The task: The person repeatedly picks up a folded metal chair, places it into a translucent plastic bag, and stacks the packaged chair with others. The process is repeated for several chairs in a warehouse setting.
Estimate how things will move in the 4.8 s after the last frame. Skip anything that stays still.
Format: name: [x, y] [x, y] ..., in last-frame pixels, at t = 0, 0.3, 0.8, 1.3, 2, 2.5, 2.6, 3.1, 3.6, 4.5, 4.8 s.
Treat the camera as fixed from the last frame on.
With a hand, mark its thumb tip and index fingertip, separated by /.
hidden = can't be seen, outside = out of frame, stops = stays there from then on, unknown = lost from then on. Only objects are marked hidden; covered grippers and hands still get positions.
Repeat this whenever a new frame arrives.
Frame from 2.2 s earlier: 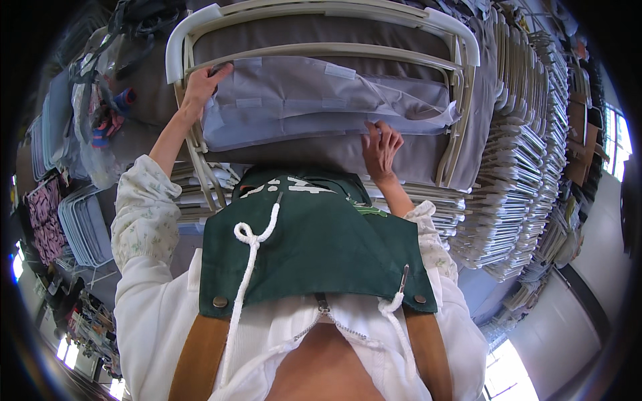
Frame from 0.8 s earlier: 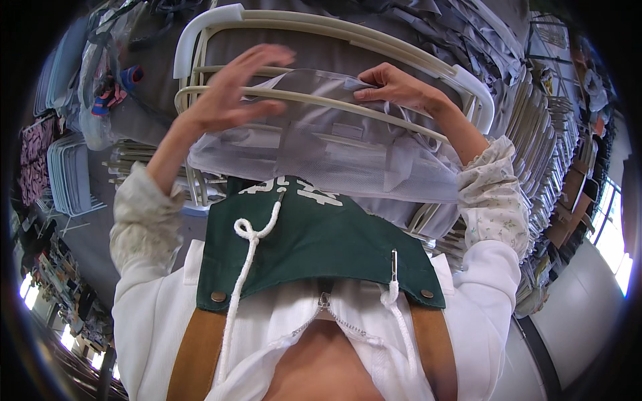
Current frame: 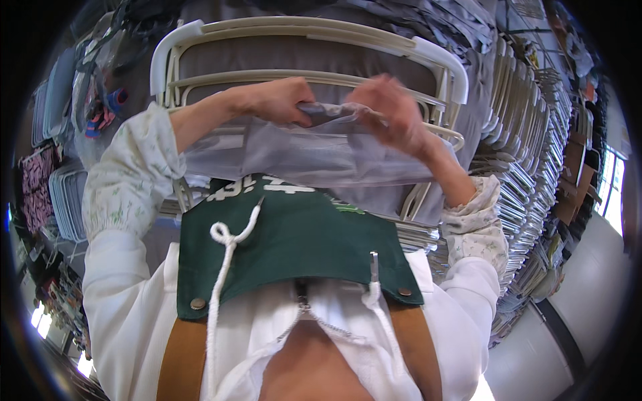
cream folding metal frame: [311, 85] [324, 82] [329, 82] [346, 85] [369, 85] [365, 85] [365, 85] [393, 89] [392, 81] [281, 79] [275, 78]
grey fabric cover with mesh pockets: [316, 148] [333, 144] [340, 140] [372, 140] [370, 154] [346, 127] [371, 131] [399, 152] [384, 151] [286, 123] [267, 124]
left hand: [308, 125]/[302, 118] [305, 120]/[300, 115] [297, 116]/[292, 108] [378, 163]/[385, 144] [379, 132]/[367, 129] [418, 154]/[430, 131] [423, 176]/[438, 164] [454, 119]/[430, 126] [441, 145]/[434, 135] [196, 102]/[211, 101] [197, 100]/[211, 89]
right hand: [366, 119]/[351, 109] [401, 122]/[375, 114] [403, 95]/[406, 96] [435, 135]/[432, 130] [428, 139]/[409, 130] [435, 126]/[427, 117] [440, 128]/[428, 118] [453, 149]/[458, 144] [453, 143]/[453, 137] [270, 154]/[262, 134] [239, 164]/[233, 156]

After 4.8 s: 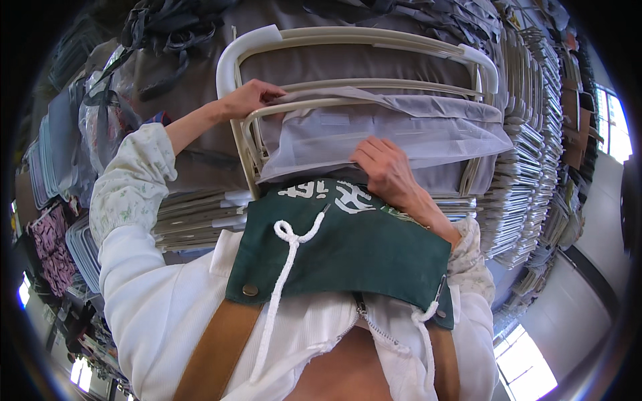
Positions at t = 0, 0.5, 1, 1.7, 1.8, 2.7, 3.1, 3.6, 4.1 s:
cream folding metal frame: [361, 86] [350, 82] [327, 82] [290, 102] [285, 101] [364, 81] [376, 78] [346, 100] [284, 254]
grey fabric cover with mesh pockets: [376, 130] [359, 134] [340, 145] [321, 157] [304, 154] [368, 130] [374, 126] [373, 99] [276, 272]
left hand: [277, 113]/[288, 100] [262, 129]/[275, 115] [268, 193]/[259, 168] [252, 148]/[249, 140] [253, 154]/[251, 146] [251, 120]/[251, 113] [239, 130]/[227, 109] [350, 82]/[343, 78] [309, 263]/[302, 264]
right hand: [362, 171]/[358, 163] [365, 177]/[361, 170] [316, 129]/[322, 118] [300, 161]/[280, 159] [300, 158]/[283, 155] [368, 101]/[376, 93] [469, 91]/[470, 85] [415, 44]/[414, 36] [431, 189]/[397, 155]

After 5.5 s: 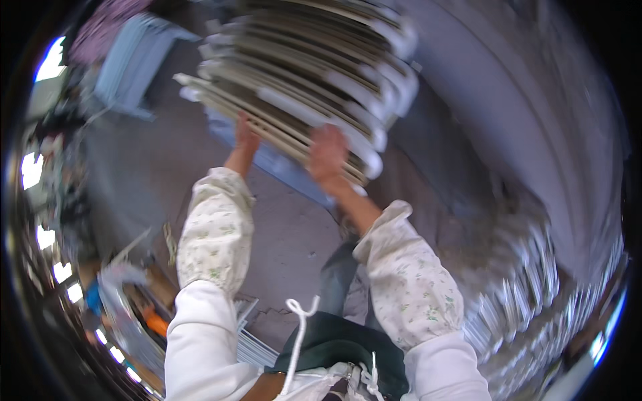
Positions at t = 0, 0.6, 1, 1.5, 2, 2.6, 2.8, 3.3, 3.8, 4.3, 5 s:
cream folding metal frame: [276, 135] [291, 146] [274, 162] [285, 167] [279, 143] [291, 144] [294, 145] [294, 145] [294, 145] [294, 145] hidden
grey fabric cover with mesh pockets: [269, 160] [251, 159] [255, 171] [269, 169] [253, 160] [255, 146] [269, 149] [269, 149] hidden hidden hidden
cream folding metal frame: hidden [432, 349] [440, 343] [437, 347] [439, 340] [434, 358] [433, 399] outside hidden [592, 93] [604, 109]
left hand: [237, 111]/[248, 107] [265, 95]/[266, 107] [251, 134]/[238, 144] [264, 159]/[268, 140] [279, 132]/[271, 125] [290, 114]/[268, 110] [371, 151]/[354, 138] [517, 396]/[516, 397] [608, 143]/[615, 176] [559, 108]/[556, 104] unknown
right hand: [310, 158]/[313, 140] [424, 360]/[420, 351] [458, 355]/[459, 342] [458, 352]/[454, 344] [460, 345]/[456, 340] [449, 375]/[445, 370] outside outside unknown

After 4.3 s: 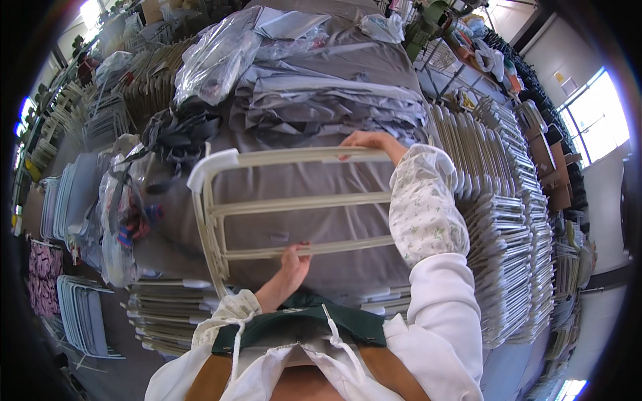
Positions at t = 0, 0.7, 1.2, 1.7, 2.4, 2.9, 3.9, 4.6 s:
cream folding metal frame: [311, 204] [329, 201] stops
grey fabric cover with mesh pockets: [331, 98] [325, 86] [329, 85] [345, 261] [340, 269] [332, 266] [328, 252] [326, 239]
left hand: [299, 246]/[297, 243] [286, 106]/[288, 97] [237, 51]/[235, 54] [189, 215]/[196, 210] [257, 248]/[249, 247] [256, 253]/[252, 254] [234, 241]/[232, 234] [351, 236]/[345, 236]
right hand: [342, 160]/[338, 154] [382, 90]/[380, 93] [415, 106]/[414, 122] [416, 263]/[414, 259] [394, 222]/[397, 218] [359, 244]/[362, 240] [364, 226]/[367, 227] [366, 221]/[372, 219]

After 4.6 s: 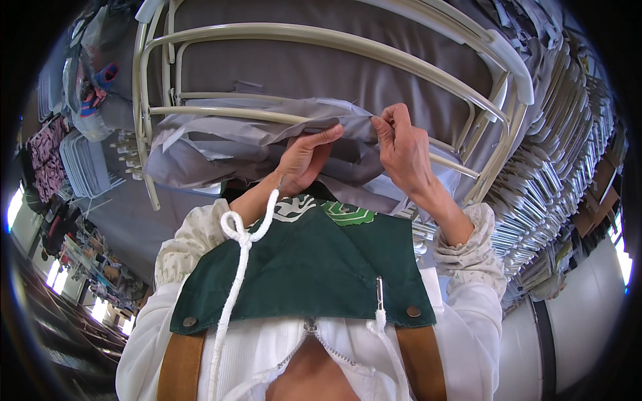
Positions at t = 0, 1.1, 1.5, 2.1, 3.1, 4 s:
grey fabric cover with mesh pockets: [281, 145] [266, 139] [240, 138] [235, 125] [338, 144] [384, 151]
left hand: [338, 131]/[333, 122] [325, 120]/[322, 117] [208, 130]/[210, 125] [202, 107]/[207, 95] [292, 99]/[302, 108] [453, 216]/[455, 185]
right hand: [373, 120]/[386, 120] [315, 98]/[322, 72] [187, 88]/[198, 84] [217, 89]/[221, 87] [446, 154]/[457, 157] [466, 190]/[473, 182]

